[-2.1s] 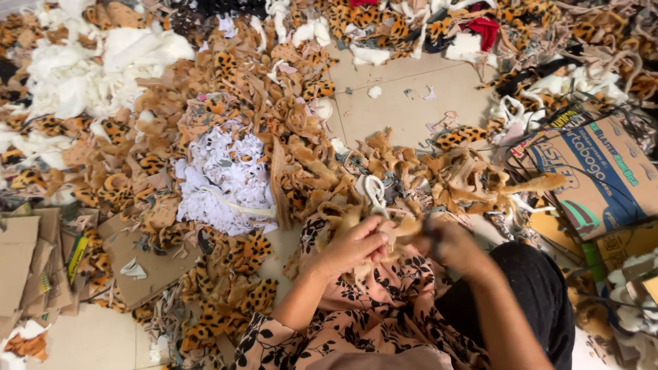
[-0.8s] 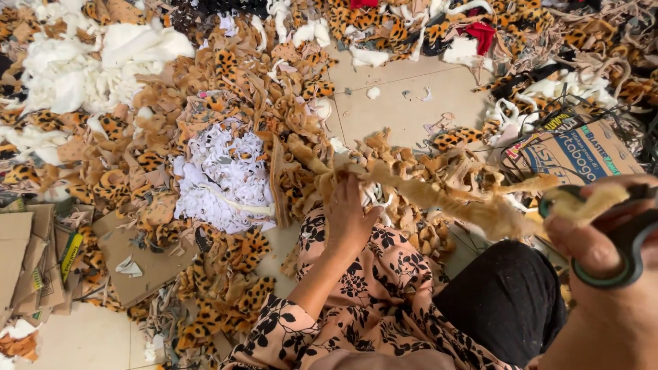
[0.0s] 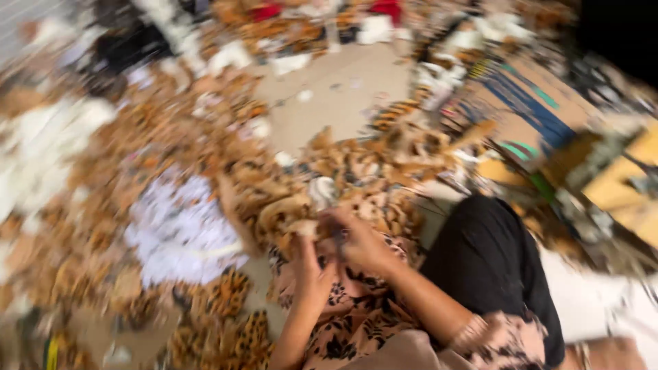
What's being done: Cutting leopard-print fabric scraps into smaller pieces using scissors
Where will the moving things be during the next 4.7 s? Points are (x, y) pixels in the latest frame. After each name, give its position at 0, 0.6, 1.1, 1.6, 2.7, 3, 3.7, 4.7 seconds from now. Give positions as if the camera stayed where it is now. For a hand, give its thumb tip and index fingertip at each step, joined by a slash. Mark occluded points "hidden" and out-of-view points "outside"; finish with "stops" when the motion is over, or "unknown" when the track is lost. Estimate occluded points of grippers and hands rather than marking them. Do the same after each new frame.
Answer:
black-handled scissors: (337, 238) (344, 228) (393, 239) (354, 252) (369, 232) (373, 227) (352, 218) (381, 239)
tan furry fabric strip: (303, 224) (338, 217) (337, 230) (321, 235) (344, 246) (350, 250) (330, 211) (360, 260)
left hand: (334, 257)/(305, 225) (352, 254)/(351, 261) (338, 252)/(335, 262) (331, 258)/(330, 245) (343, 273)/(351, 271) (348, 272)/(353, 260) (346, 244)/(348, 215) (358, 266)/(370, 234)
right hand: (327, 243)/(321, 219) (373, 249)/(357, 240) (380, 255)/(390, 248) (358, 290)/(359, 280) (350, 262)/(354, 246) (359, 248)/(364, 229) (358, 236)/(361, 224) (385, 281)/(374, 264)

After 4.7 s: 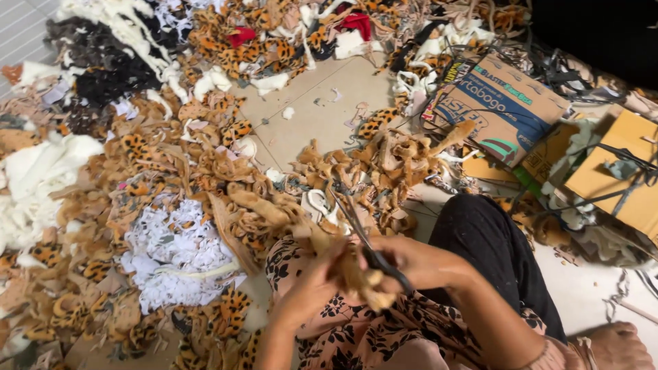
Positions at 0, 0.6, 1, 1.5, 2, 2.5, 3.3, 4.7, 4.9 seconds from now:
black-handled scissors: (368, 247) (430, 175) (368, 256) (413, 189) (419, 199) (361, 212) (359, 198) (330, 254) (340, 273)
tan furry fabric strip: (352, 269) (351, 261) (340, 259) (361, 227) (344, 229) (306, 253) (345, 244) (310, 231) (311, 234)
left hand: (351, 275)/(359, 242) (339, 273)/(340, 277) (323, 285)/(334, 271) (322, 264)/(331, 251) (294, 266)/(298, 255) (272, 288)/(277, 284) (328, 269)/(333, 270) (310, 247)/(315, 241) (312, 250)/(322, 241)
right hand: (376, 287)/(365, 272) (404, 206)/(412, 196) (357, 282)/(368, 287) (389, 211)/(400, 200) (403, 200)/(407, 204) (371, 221)/(357, 201) (389, 209)/(369, 196) (330, 256)/(319, 243) (330, 282)/(324, 270)

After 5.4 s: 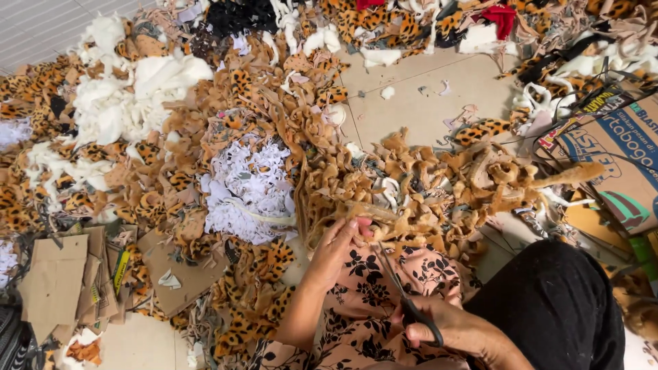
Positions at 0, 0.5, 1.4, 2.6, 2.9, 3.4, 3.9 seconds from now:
black-handled scissors: (403, 296) (402, 295) (394, 247) (396, 257) (404, 229) (461, 202) (559, 122)
tan furry fabric strip: (372, 224) (378, 225) (367, 219) (374, 217) (372, 210) (390, 223) (433, 180)
left hand: (353, 224)/(370, 222) (360, 228)/(373, 217) (366, 228)/(379, 224) (388, 220)/(405, 225) (397, 201)/(409, 210) (388, 208)/(392, 217) (361, 204)/(367, 206)
right hand: (408, 326)/(393, 323) (393, 322)/(396, 320) (385, 279)/(383, 267) (393, 297)/(375, 281) (397, 260)/(393, 259) (430, 206)/(440, 197) (496, 150)/(519, 136)

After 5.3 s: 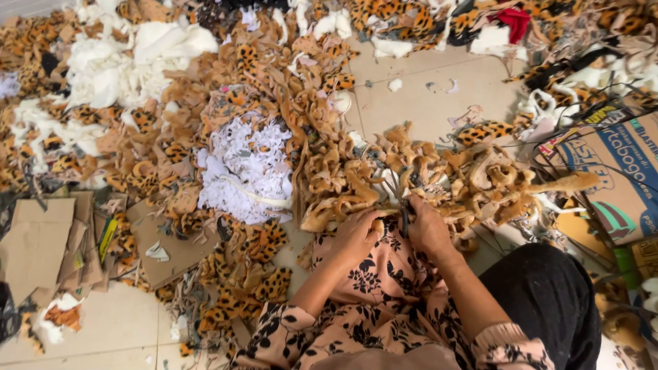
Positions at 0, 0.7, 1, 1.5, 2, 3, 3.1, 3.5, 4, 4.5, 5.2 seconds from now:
black-handled scissors: (402, 206) (436, 228) (422, 283) (402, 255) (398, 248) (439, 224) (440, 219) (527, 184) (463, 216) (503, 209) (393, 265)
tan furry fabric strip: (382, 214) (395, 232) (375, 238) (376, 218) (376, 220) (417, 216) (418, 223) (424, 209) (416, 220) (431, 228) (353, 233)
left hand: (378, 232)/(380, 212) (379, 236)/(385, 232) (359, 235)/(361, 237) (375, 245)/(379, 212) (404, 250)/(410, 242) (413, 238)/(417, 231) (414, 242)/(417, 232) (400, 220)/(405, 211) (397, 231)/(402, 204) (398, 235)/(404, 234) (315, 231)/(326, 222)
right hand: (398, 223)/(404, 204) (414, 248)/(423, 231) (423, 308)/(409, 307) (399, 287)/(388, 276) (395, 284)/(385, 266) (410, 248)/(420, 219) (415, 243)/(424, 219) (486, 195)/(507, 174) (434, 223)/(450, 207) (472, 223)/(478, 213) (392, 286)/(379, 292)

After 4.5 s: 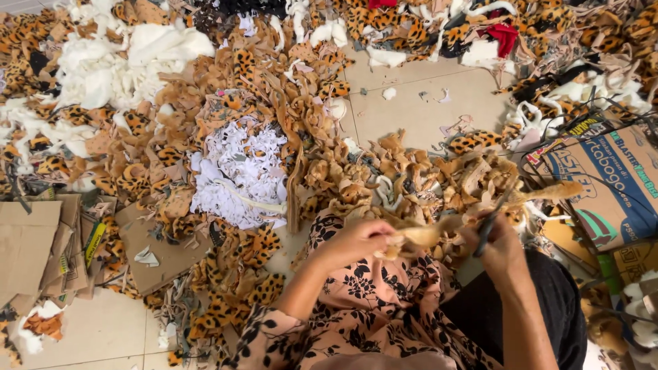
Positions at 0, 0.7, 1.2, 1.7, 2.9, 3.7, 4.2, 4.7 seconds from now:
black-handled scissors: (490, 218) (384, 273) (376, 300) (371, 293) (368, 277) (374, 286) (361, 284) (360, 267)
tan furry fabric strip: (422, 236) (346, 241) (358, 240) (358, 239) (359, 235) (349, 248) (353, 245) (357, 242)
left hand: (390, 244)/(396, 243) (308, 239)/(319, 231) (337, 246)/(331, 227) (339, 242)/(329, 217) (349, 249)/(355, 249) (337, 271)/(331, 281) (351, 265)/(358, 233) (349, 266)/(360, 250)
right hand: (461, 232)/(467, 222) (384, 294)/(371, 300) (384, 320)/(366, 324) (372, 310)/(357, 314) (357, 310)/(359, 279) (375, 310)/(369, 302) (360, 323)/(359, 300) (355, 301)/(353, 282)

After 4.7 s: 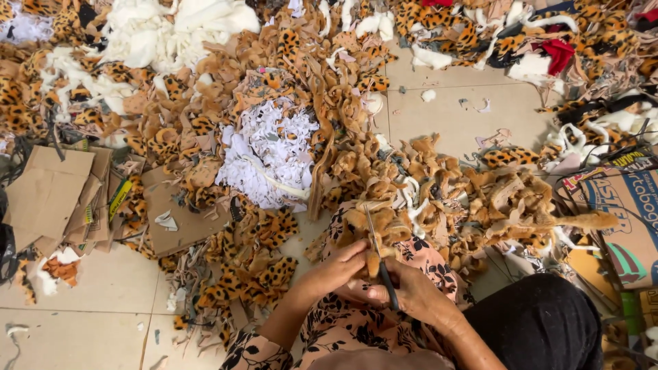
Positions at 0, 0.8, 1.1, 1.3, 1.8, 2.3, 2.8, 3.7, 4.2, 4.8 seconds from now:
black-handled scissors: (379, 259) (469, 235) (476, 232) (588, 215) (526, 228) (326, 317) (424, 303) (386, 282) (416, 245) (418, 248)
tan furry fabric strip: (378, 234) (403, 233) (420, 230) (445, 210) (480, 227) (407, 251) (377, 249) (394, 241) (400, 228) (385, 225)
left hand: (367, 257)/(380, 243) (400, 243)/(405, 242) (404, 221)/(405, 222) (375, 200)/(384, 185) (385, 212)/(397, 205) (372, 277)/(374, 282) (356, 253)/(366, 248) (391, 252)/(390, 217) (402, 265)/(395, 272) (383, 244)/(382, 246)
right hand: (372, 291)/(368, 273) (440, 240)/(445, 234) (442, 247)/(456, 234) (554, 220)/(568, 206) (479, 245)/(490, 227) (328, 325)/(323, 311) (419, 324)/(400, 319) (378, 314)/(374, 290) (418, 271)/(397, 271) (394, 263)/(409, 237)

